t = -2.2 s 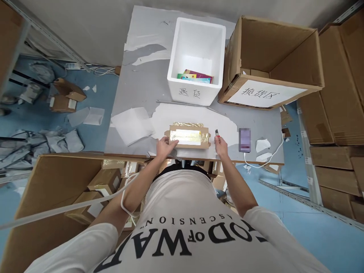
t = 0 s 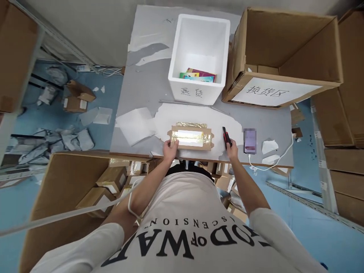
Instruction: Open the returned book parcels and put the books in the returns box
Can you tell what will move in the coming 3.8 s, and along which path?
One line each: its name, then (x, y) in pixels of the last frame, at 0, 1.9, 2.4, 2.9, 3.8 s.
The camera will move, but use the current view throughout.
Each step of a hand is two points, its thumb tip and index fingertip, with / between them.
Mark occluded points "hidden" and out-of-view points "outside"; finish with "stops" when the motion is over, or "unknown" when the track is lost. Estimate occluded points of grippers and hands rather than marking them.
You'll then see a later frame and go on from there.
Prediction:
opened cardboard parcel with yellow tape: (191, 137) hidden (232, 206) hidden hidden
white foam wrapping sheet: (135, 126) (241, 161) (243, 181) hidden hidden
left hand: (177, 141)/(173, 141) (227, 187)/(228, 179) (237, 185)/(233, 187) (233, 171)/(232, 167) (99, 208)/(97, 192)

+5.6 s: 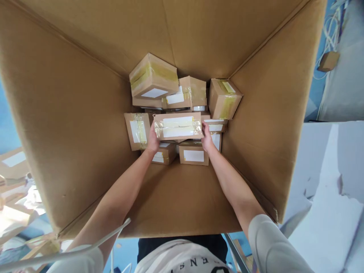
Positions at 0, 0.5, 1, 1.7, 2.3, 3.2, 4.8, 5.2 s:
taped cardboard parcel with white labels: (178, 126) (179, 129) (179, 131) hidden hidden outside outside outside
left hand: (151, 128)/(160, 121) (157, 126)/(163, 126) (152, 125)/(160, 127) outside/(97, 231) outside outside outside outside/(322, 271)

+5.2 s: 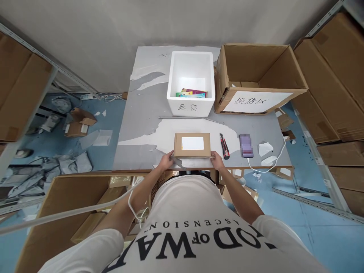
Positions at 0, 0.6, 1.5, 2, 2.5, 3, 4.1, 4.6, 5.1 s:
red and black utility knife: (225, 147) (225, 147) (225, 147) (225, 147) (225, 147) (225, 147) (223, 145) (190, 139) (189, 140)
left hand: (176, 156)/(177, 152) (178, 146)/(176, 153) (180, 154)/(179, 152) (176, 147)/(176, 152) (174, 156)/(174, 152) (176, 153)/(177, 150) (184, 150)/(187, 147) (187, 154)/(186, 146) (187, 157)/(186, 147)
right hand: (209, 157)/(209, 153) (210, 146)/(211, 149) (207, 154)/(208, 146) (207, 149)/(209, 151) (211, 154)/(209, 151) unknown

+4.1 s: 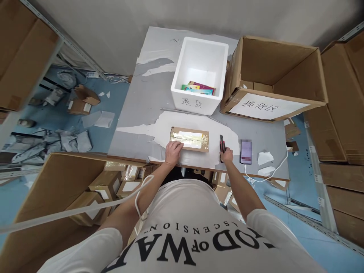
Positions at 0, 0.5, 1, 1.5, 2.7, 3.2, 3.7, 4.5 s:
red and black utility knife: (222, 148) (188, 137) (185, 138) (214, 142) (216, 148) (217, 154) (217, 161) (213, 149)
left hand: (181, 148)/(184, 145) (183, 152)/(184, 143) (183, 155)/(184, 144) (185, 155)/(184, 143) (188, 151)/(186, 128) (187, 149)/(186, 129) (188, 150)/(186, 128) (175, 131)/(175, 129)
right hand: (221, 151)/(224, 148) (193, 142)/(185, 134) (193, 142)/(180, 137) (221, 144)/(207, 140) (216, 152)/(219, 144) unknown

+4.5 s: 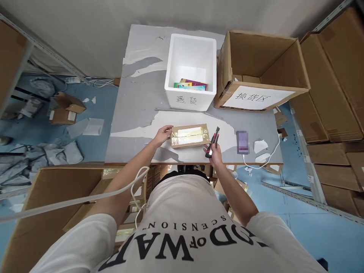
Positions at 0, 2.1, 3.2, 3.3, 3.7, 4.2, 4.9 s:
red and black utility knife: (213, 143) hidden (210, 139) (210, 139) (210, 151) (217, 146) (205, 155)
left hand: (174, 129)/(174, 127) (170, 140)/(168, 140) (187, 148)/(184, 127) (187, 148)/(184, 127) (186, 148)/(184, 127) (186, 145)/(184, 128) (181, 155)/(184, 143)

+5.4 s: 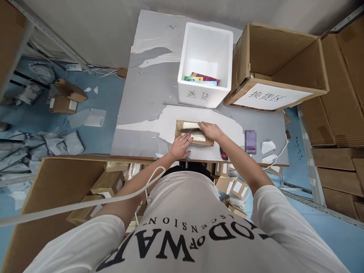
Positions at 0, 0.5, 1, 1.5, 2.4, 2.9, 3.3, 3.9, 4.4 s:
left hand: (190, 151)/(193, 139) (191, 152)/(192, 137) (180, 141)/(182, 124) (178, 139)/(186, 128) (192, 144)/(179, 124) (192, 145)/(177, 124) stops
right hand: (202, 127)/(200, 123) (204, 117)/(205, 112) (202, 140)/(200, 137) (208, 140)/(201, 139) (203, 143)/(214, 124) (203, 137)/(204, 124) (194, 140)/(192, 130) (197, 128)/(192, 123) (202, 125)/(197, 121)

